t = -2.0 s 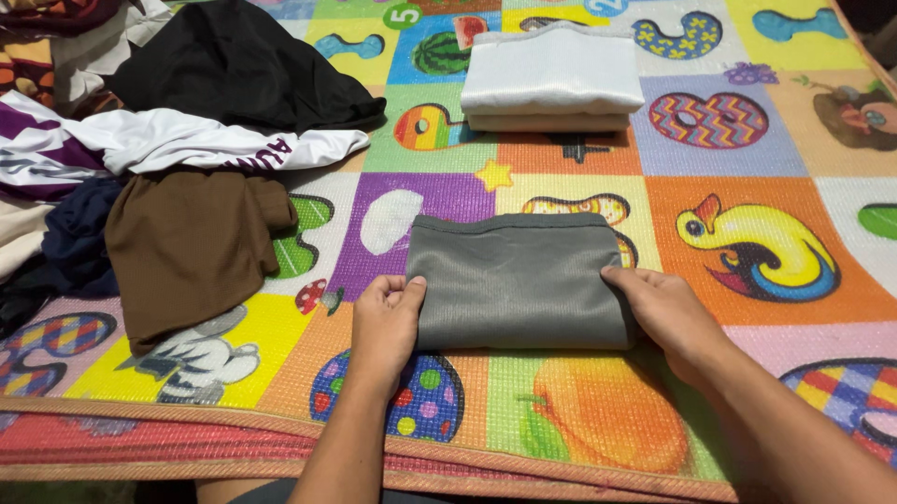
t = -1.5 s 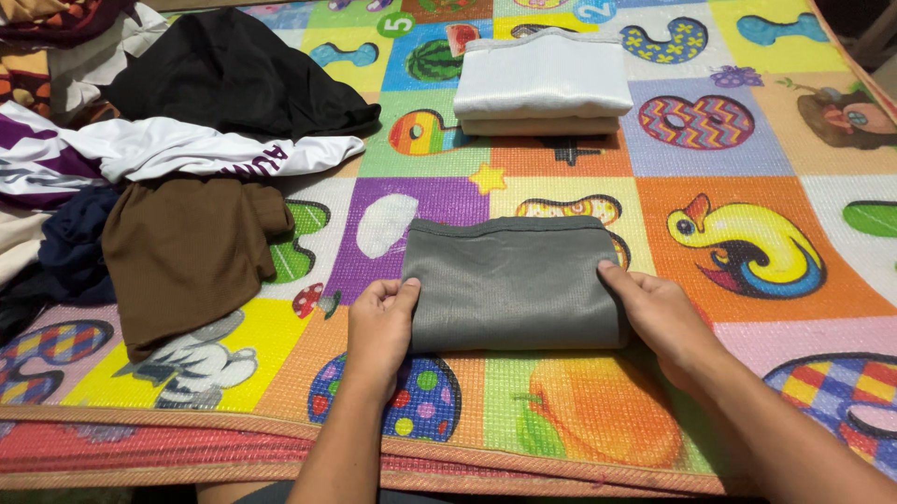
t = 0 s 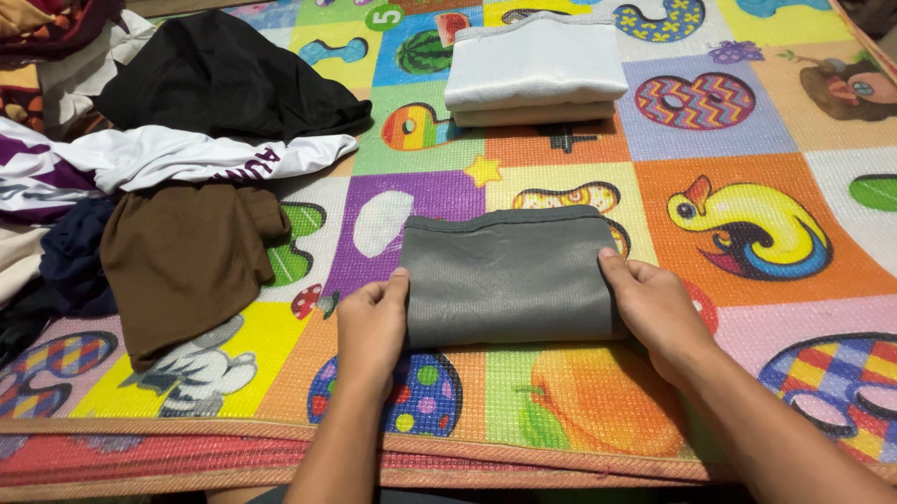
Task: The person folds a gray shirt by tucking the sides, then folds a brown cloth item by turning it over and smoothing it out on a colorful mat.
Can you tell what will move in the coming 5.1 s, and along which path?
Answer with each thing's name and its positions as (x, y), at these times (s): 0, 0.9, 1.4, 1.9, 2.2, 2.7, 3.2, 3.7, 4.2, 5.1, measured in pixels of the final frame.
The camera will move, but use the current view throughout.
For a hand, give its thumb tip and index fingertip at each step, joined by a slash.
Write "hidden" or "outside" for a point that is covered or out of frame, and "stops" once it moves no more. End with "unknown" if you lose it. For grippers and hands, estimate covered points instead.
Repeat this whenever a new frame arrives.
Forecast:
folded gray shirt: (509, 279) (498, 276) (506, 279) (510, 255) (512, 234) (572, 36) outside (541, 36) (532, 29) (532, 29)
left hand: (405, 272)/(411, 290) (402, 288)/(395, 282) (420, 296)/(393, 310) (422, 256)/(436, 267) (425, 260)/(439, 275) (389, 211)/(417, 229) (380, 192)/(404, 204) (381, 195)/(401, 205) (396, 261)/(415, 269) (412, 268)/(421, 273)
right hand: (605, 250)/(584, 278) (609, 270)/(607, 289) (608, 280)/(624, 283) (554, 273)/(510, 328) (561, 238)/(523, 249) (613, 51)/(576, 54) outside (559, 77)/(542, 100) (558, 164)/(550, 179) (557, 246)/(549, 255)

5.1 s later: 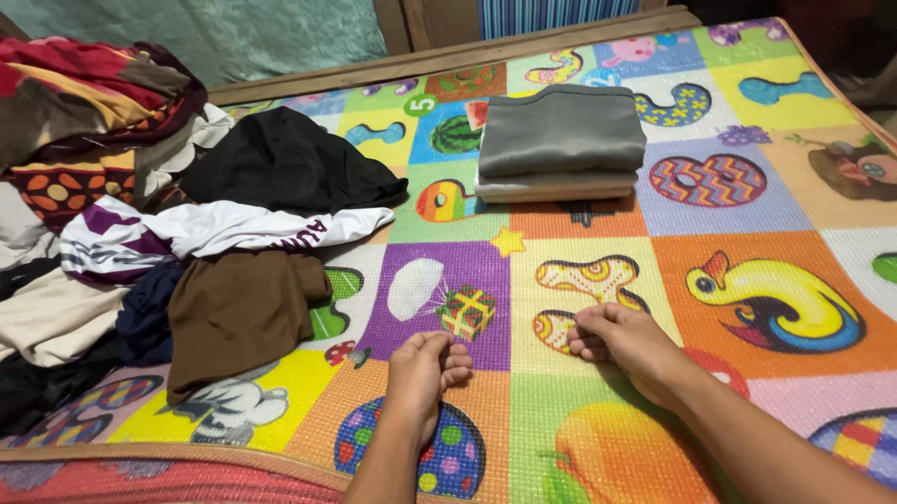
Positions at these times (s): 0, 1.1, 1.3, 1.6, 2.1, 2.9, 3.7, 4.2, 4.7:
brown garment: (241, 312) (281, 300) (343, 313) (439, 319) (448, 343) (543, 360) (614, 353) (504, 299) (594, 283)
left hand: (443, 334)/(452, 339) (345, 310)/(356, 318) (439, 320)/(450, 336) (533, 316)/(538, 340) (417, 336)/(405, 335) (622, 316)/(626, 310) (615, 291)/(625, 314) (410, 217)/(431, 235) (561, 230)/(533, 214)
right hand: (584, 316)/(577, 324) (597, 307)/(590, 318) (598, 304)/(591, 314) (604, 300)/(595, 306) (604, 305)/(594, 309) (622, 320)/(589, 327) (662, 315)/(613, 321) (575, 209)/(563, 210) (671, 205)/(626, 205)

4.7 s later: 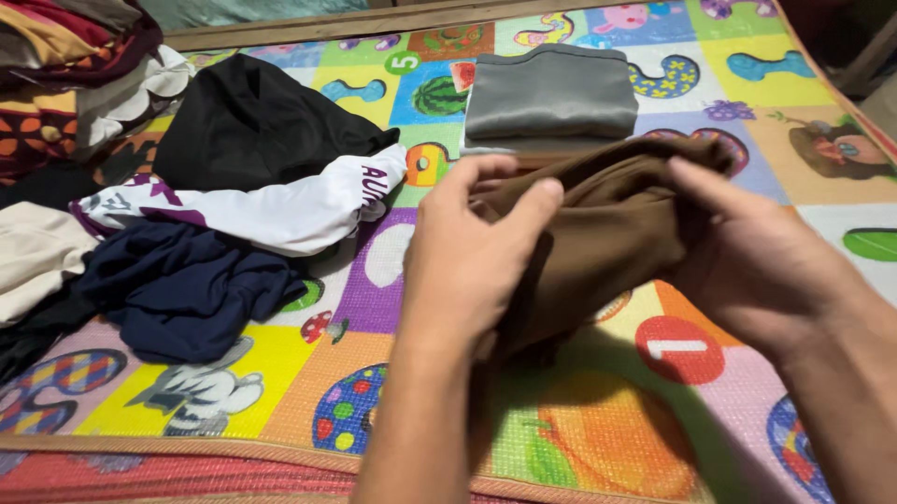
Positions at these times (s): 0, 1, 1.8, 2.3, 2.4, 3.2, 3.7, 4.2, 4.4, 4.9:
brown garment: (589, 241) (541, 277) (546, 276) (549, 276) (557, 271) (572, 331) (559, 311) (601, 294) (580, 298) (601, 301)
left hand: (555, 186)/(524, 171) (582, 212)/(589, 219) (549, 204)/(525, 231) (557, 217)/(517, 246) (554, 217)/(523, 236) (578, 166)/(573, 185) (483, 171)/(515, 196) (533, 263)/(513, 276) (513, 178)/(533, 213) (556, 280)/(542, 281)
right hand: (668, 164)/(620, 166) (614, 200)/(610, 224) (621, 183)/(591, 203) (630, 173)/(603, 199) (641, 162)/(610, 187) (584, 235)/(559, 218) (687, 153)/(678, 140) (715, 129)/(667, 146) (675, 157)/(664, 143) (675, 149)/(644, 183)

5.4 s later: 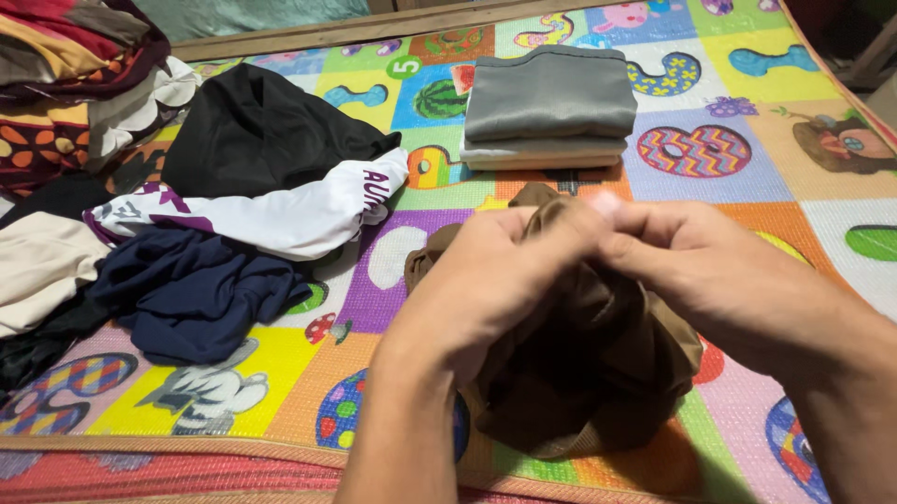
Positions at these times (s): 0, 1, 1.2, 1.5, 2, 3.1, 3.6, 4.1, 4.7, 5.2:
brown garment: (582, 329) (616, 288) (591, 286) (604, 297) (622, 288) (600, 299) (600, 321) (597, 274) (609, 280) (608, 280)
left hand: (588, 213)/(592, 264) (528, 251)/(540, 256) (540, 194)/(572, 213) (612, 251)/(613, 251) (545, 195)/(584, 215) (510, 208)/(542, 216) (588, 211)/(590, 213) (527, 226)/(536, 228) (537, 219)/(541, 225) (542, 220)/(550, 224)
right hand: (593, 240)/(570, 256) (727, 149)/(696, 160) (678, 170)/(662, 145) (650, 192)/(621, 216) (684, 179)/(648, 197) (671, 199)/(638, 215) (618, 244)/(602, 257) (659, 175)/(629, 182) (677, 178)/(640, 175) (681, 178)/(646, 177)

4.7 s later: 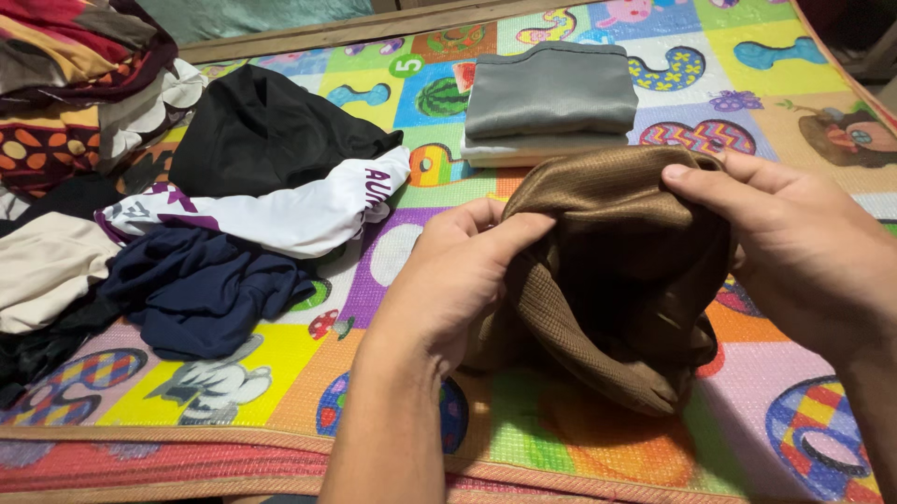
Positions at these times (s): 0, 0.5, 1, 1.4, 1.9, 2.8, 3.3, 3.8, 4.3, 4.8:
brown garment: (614, 276) (613, 275) (615, 276) (613, 278) (613, 280) (612, 287) (611, 286) (615, 292) (590, 313) (582, 288)
left hand: (542, 215)/(546, 221) (547, 215)/(555, 220) (548, 217)/(553, 227) (547, 223)/(552, 230) (545, 230)/(556, 231) (544, 234)/(555, 234) (546, 233)/(556, 232) (539, 235)/(559, 235) (582, 254)/(583, 261) (510, 195)/(548, 196)
right hand: (683, 174)/(646, 171) (687, 174)/(651, 173) (688, 175)/(652, 174) (686, 179)/(654, 177) (684, 184)/(653, 185) (682, 190)/(657, 192) (682, 192)/(662, 198) (689, 191)/(662, 217) (619, 237)/(605, 256) (633, 223)/(628, 194)

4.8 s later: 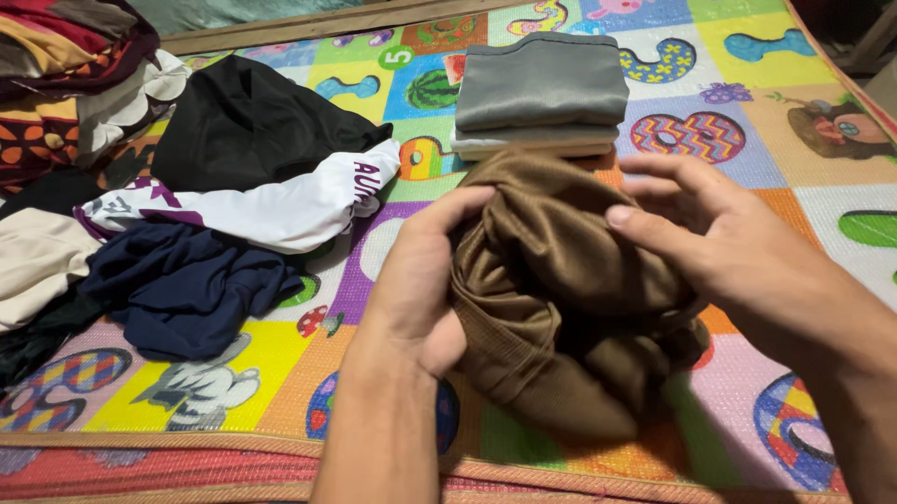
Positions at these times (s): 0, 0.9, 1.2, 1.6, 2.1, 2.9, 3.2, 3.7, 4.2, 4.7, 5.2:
brown garment: (575, 287) (580, 322) (607, 292) (590, 324) (602, 270) (603, 254) (610, 306) (540, 257) (619, 281) (589, 296) (631, 253)
left hand: (501, 193)/(540, 194) (572, 213)/(596, 245) (504, 243)/(500, 260) (587, 192)/(611, 227) (500, 189)/(545, 187) (503, 173)/(545, 181) (610, 205)/(608, 217) (419, 163)/(466, 147) (546, 332)/(537, 295) (570, 161)/(612, 175) (542, 210)/(550, 234)
right hand: (625, 220)/(620, 191) (613, 204)/(571, 207) (720, 146)/(689, 155) (613, 234)/(594, 241) (695, 172)/(690, 150) (707, 163)/(706, 150) (612, 223)/(578, 233) (697, 159)/(689, 138) (696, 141)/(643, 152) (644, 215)/(627, 170) (735, 133)/(695, 117)

